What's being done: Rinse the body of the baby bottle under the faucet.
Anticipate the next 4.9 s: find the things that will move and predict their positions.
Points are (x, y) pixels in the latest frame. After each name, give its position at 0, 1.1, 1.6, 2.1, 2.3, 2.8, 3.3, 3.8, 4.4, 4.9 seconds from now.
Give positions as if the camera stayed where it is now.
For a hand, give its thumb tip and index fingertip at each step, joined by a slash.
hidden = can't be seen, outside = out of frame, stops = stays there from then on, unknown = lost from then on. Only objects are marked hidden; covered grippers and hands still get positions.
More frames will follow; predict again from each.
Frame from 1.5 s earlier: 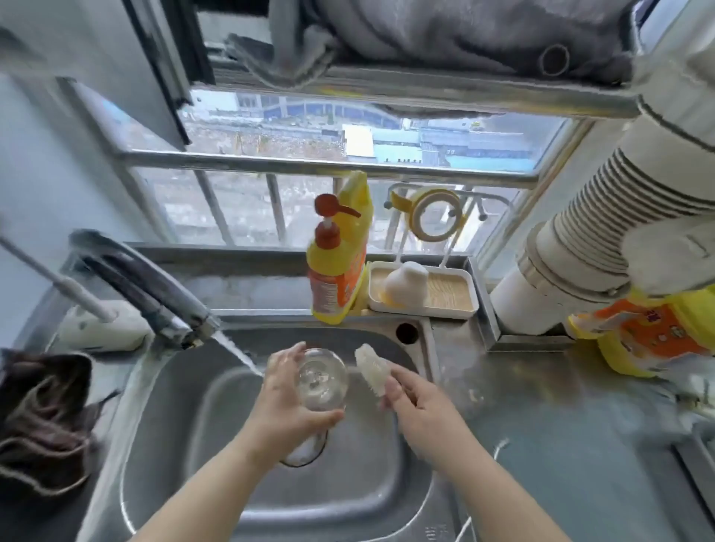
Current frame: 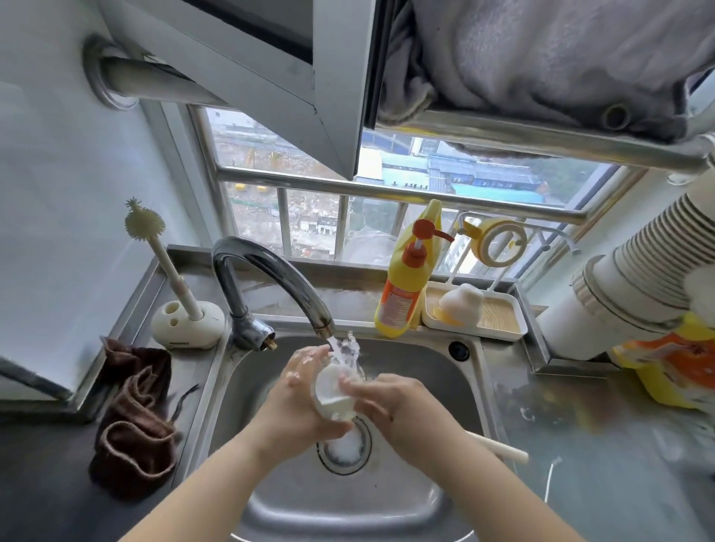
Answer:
clear baby bottle body: (328, 391) (321, 390) (324, 401) (328, 400) (322, 398) (327, 407) (326, 388) (329, 392) (327, 390) (324, 384)
white long-handled bottle brush: (349, 389) (363, 372) (362, 368) (365, 374) (335, 369) (369, 358) (336, 363) (355, 367) (361, 365) (355, 371)
left hand: (354, 428)/(339, 351) (348, 429)/(312, 359) (341, 388)/(320, 379) (337, 429)/(319, 365) (334, 430)/(318, 364) (338, 388)/(317, 378) (345, 417)/(325, 363) (341, 421)/(321, 365) (336, 384)/(323, 364) (337, 410)/(320, 351)
right hand: (354, 397)/(334, 377) (359, 382)/(355, 362) (346, 389)/(350, 360) (364, 381)/(354, 365) (342, 381)/(332, 369) (351, 380)/(353, 354) (345, 369)/(335, 350) (357, 371)/(349, 357) (350, 387)/(350, 354) (361, 377)/(352, 356)

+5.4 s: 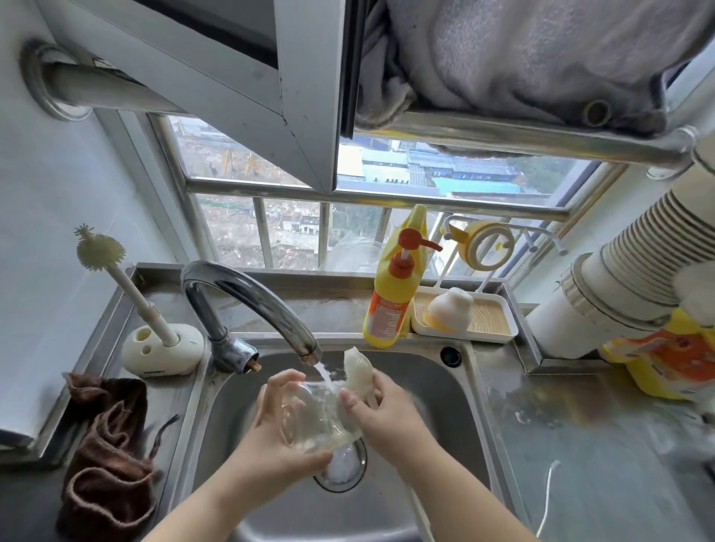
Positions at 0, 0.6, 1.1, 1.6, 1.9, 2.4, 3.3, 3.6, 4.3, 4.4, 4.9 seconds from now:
clear baby bottle body: (317, 415) (316, 411) (309, 401) (318, 410) (320, 423) (311, 412) (307, 421) (313, 409) (311, 421) (313, 430) (305, 421)
white long-handled bottle brush: (360, 377) (346, 392) (324, 382) (354, 384) (356, 374) (318, 383) (354, 409) (327, 387) (359, 384) (358, 383) (334, 394)
left hand: (331, 463)/(313, 379) (330, 424)/(300, 381) (337, 431)/(311, 373) (327, 444)/(310, 377) (327, 405)/(315, 394) (323, 441)/(315, 379) (323, 423)/(303, 389) (324, 444)/(312, 376) (317, 468)/(308, 383) (317, 461)/(309, 393) (309, 451)/(300, 415)
right hand: (335, 396)/(343, 372) (348, 392)/(341, 374) (330, 391)/(325, 362) (349, 393)/(346, 373) (335, 396)/(339, 371) (325, 385)/(315, 375) (335, 431)/(336, 385) (337, 393)/(325, 371) (334, 408)/(343, 384) (323, 420)/(340, 382) (336, 401)/(327, 371)

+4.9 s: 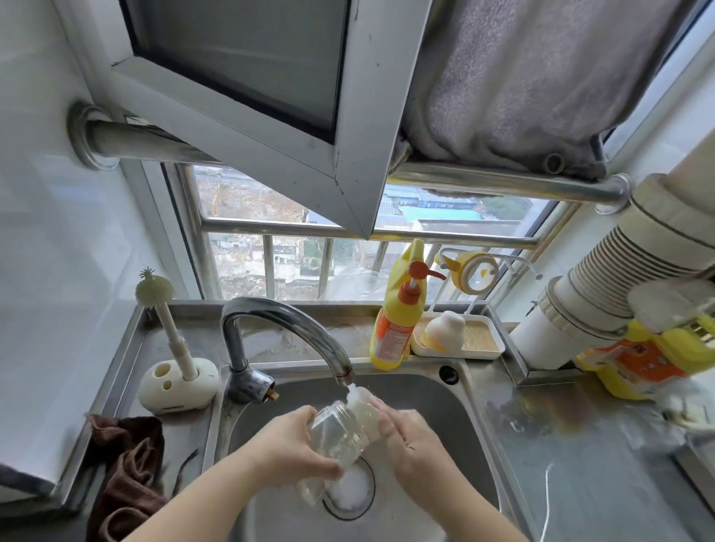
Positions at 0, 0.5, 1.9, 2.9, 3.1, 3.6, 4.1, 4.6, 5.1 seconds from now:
clear baby bottle body: (335, 440) (348, 436) (343, 430) (329, 425) (325, 423) (336, 438) (329, 425) (331, 429) (337, 444)
white long-handled bottle brush: (364, 411) (367, 412) (377, 405) (363, 409) (359, 413) (356, 428) (375, 409) (373, 421) (357, 435)
left hand: (344, 468)/(328, 436) (360, 461)/(342, 431) (357, 456)/(343, 398) (341, 457)/(321, 386) (336, 456)/(317, 388) (341, 474)/(334, 398) (338, 458)/(327, 380) (342, 458)/(327, 382) (342, 478)/(331, 404)
right hand: (367, 417)/(355, 391) (378, 428)/(364, 392) (380, 396)/(397, 393) (363, 399)/(381, 397) (354, 406)/(373, 406) (352, 427)/(367, 435) (377, 394)/(389, 396) (374, 412)/(390, 413) (351, 430)/(371, 436)

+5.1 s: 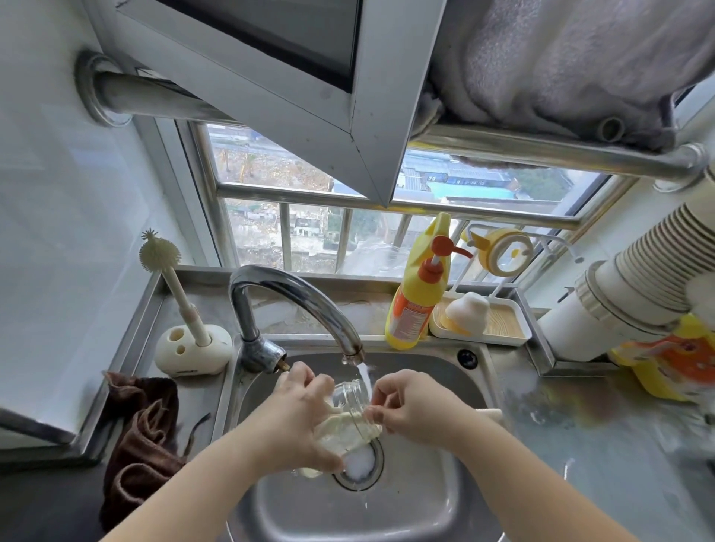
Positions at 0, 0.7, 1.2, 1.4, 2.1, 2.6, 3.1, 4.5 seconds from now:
clear baby bottle body: (344, 422) (353, 404) (343, 413) (343, 417) (381, 406) (346, 426) (329, 429) (356, 414)
white long-handled bottle brush: (365, 416) (375, 400) (381, 408) (398, 418) (471, 442) (403, 431) (372, 421) (379, 407)
left hand: (347, 457)/(341, 381) (357, 439)/(344, 358) (344, 421)/(338, 376) (347, 436)/(331, 375) (394, 426)/(355, 360) (348, 468)/(333, 394) (339, 476)/(337, 407) (365, 444)/(345, 359)
right hand: (359, 410)/(379, 418) (371, 389)/(378, 395) (380, 407)/(383, 415) (402, 415)/(405, 423) (481, 443)/(486, 454) (411, 432)/(415, 444) (371, 413)/(375, 416) (373, 399)/(391, 408)

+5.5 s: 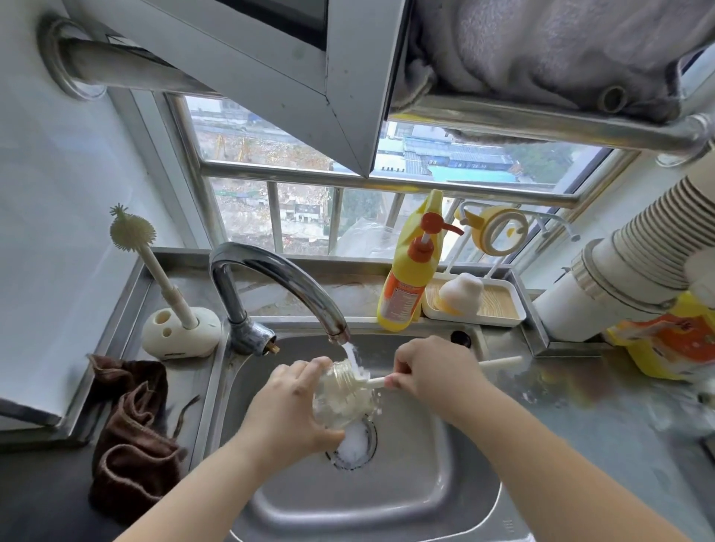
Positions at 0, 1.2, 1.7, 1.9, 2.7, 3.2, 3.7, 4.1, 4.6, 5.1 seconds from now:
clear baby bottle body: (340, 397) (331, 391) (329, 386) (344, 378) (332, 393) (335, 398) (330, 379) (377, 376) (337, 413) (322, 398)
white long-handled bottle brush: (378, 382) (383, 379) (376, 376) (361, 377) (380, 379) (372, 396) (419, 407) (450, 411) (375, 409) (378, 386)
left hand: (347, 428)/(335, 350) (333, 424)/(325, 344) (340, 422)/(332, 342) (358, 419)/(335, 343) (336, 430)/(335, 348) (331, 417)/(327, 351) (341, 411)/(330, 336) (383, 402)/(362, 331) (337, 438)/(322, 386) (327, 436)/(318, 378)
right hand: (380, 376)/(397, 377) (387, 370)/(404, 375) (377, 367)/(393, 373) (355, 371)/(366, 384) (380, 369)/(395, 372) (368, 391)/(378, 408) (425, 401)/(437, 413) (460, 409)/(469, 427) (377, 405)/(387, 418) (385, 379)/(389, 384)

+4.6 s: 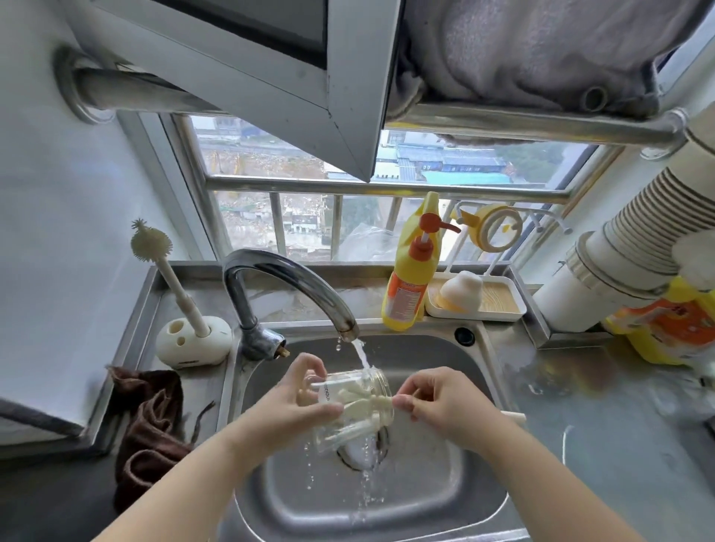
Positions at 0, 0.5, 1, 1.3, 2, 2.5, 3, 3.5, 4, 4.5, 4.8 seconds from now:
clear baby bottle body: (351, 407) (335, 394) (342, 383) (349, 384) (351, 396) (347, 392) (348, 384) (352, 387) (349, 381) (356, 383) (354, 392)
white long-handled bottle brush: (387, 402) (388, 380) (391, 365) (391, 382) (375, 386) (394, 373) (381, 388) (378, 382) (399, 372) (380, 380) (379, 387)
left hand: (352, 430)/(334, 383) (341, 430)/(329, 376) (349, 419)/(340, 359) (356, 419)/(348, 345) (358, 432)/(353, 356) (354, 422)/(346, 351) (358, 412)/(342, 343) (363, 417)/(348, 346) (361, 407)/(343, 334) (372, 438)/(339, 361) (366, 425)/(349, 356)
right hand: (388, 399)/(399, 411) (394, 374)/(398, 378) (394, 358)/(402, 362) (396, 376)/(407, 386) (375, 384)/(385, 391) (397, 358)/(407, 361) (386, 376)/(401, 387) (379, 379)/(393, 387) (398, 365)/(414, 371) (380, 374)/(391, 391) (381, 381)/(387, 394)

